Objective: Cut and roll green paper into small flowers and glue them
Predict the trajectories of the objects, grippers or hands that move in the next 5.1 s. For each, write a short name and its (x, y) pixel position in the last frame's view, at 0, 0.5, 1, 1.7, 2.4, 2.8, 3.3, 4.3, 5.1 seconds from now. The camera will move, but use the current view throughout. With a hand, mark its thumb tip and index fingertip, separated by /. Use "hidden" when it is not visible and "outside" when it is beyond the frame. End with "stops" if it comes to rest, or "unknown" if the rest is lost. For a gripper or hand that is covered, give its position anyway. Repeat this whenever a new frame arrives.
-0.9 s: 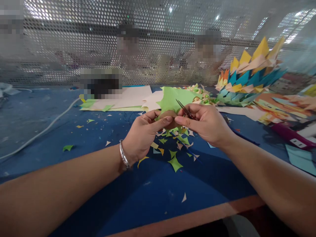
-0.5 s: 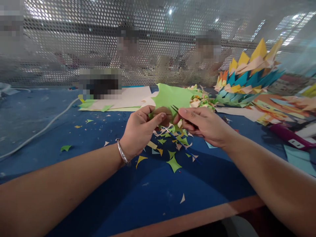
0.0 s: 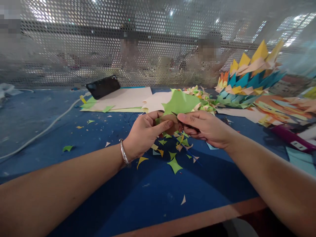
green paper sheet: (179, 104) (180, 105) (182, 106) (182, 108) (182, 108) (181, 111) (178, 114) (178, 115) (181, 115)
left hand: (175, 123)/(173, 122) (177, 125)/(175, 125) (176, 125)/(172, 126) (176, 125)/(175, 123) (177, 125)/(176, 125) (177, 126)/(176, 127) (176, 129)/(174, 133) (178, 129)/(170, 136) (178, 132)/(172, 137)
right hand: (176, 114)/(191, 132) (176, 116)/(186, 133) (176, 118)/(186, 133) (175, 121)/(186, 134) (177, 118)/(188, 133) (176, 120)/(190, 134) (176, 124)/(191, 132) (177, 121)/(190, 133) (175, 127)/(195, 132)

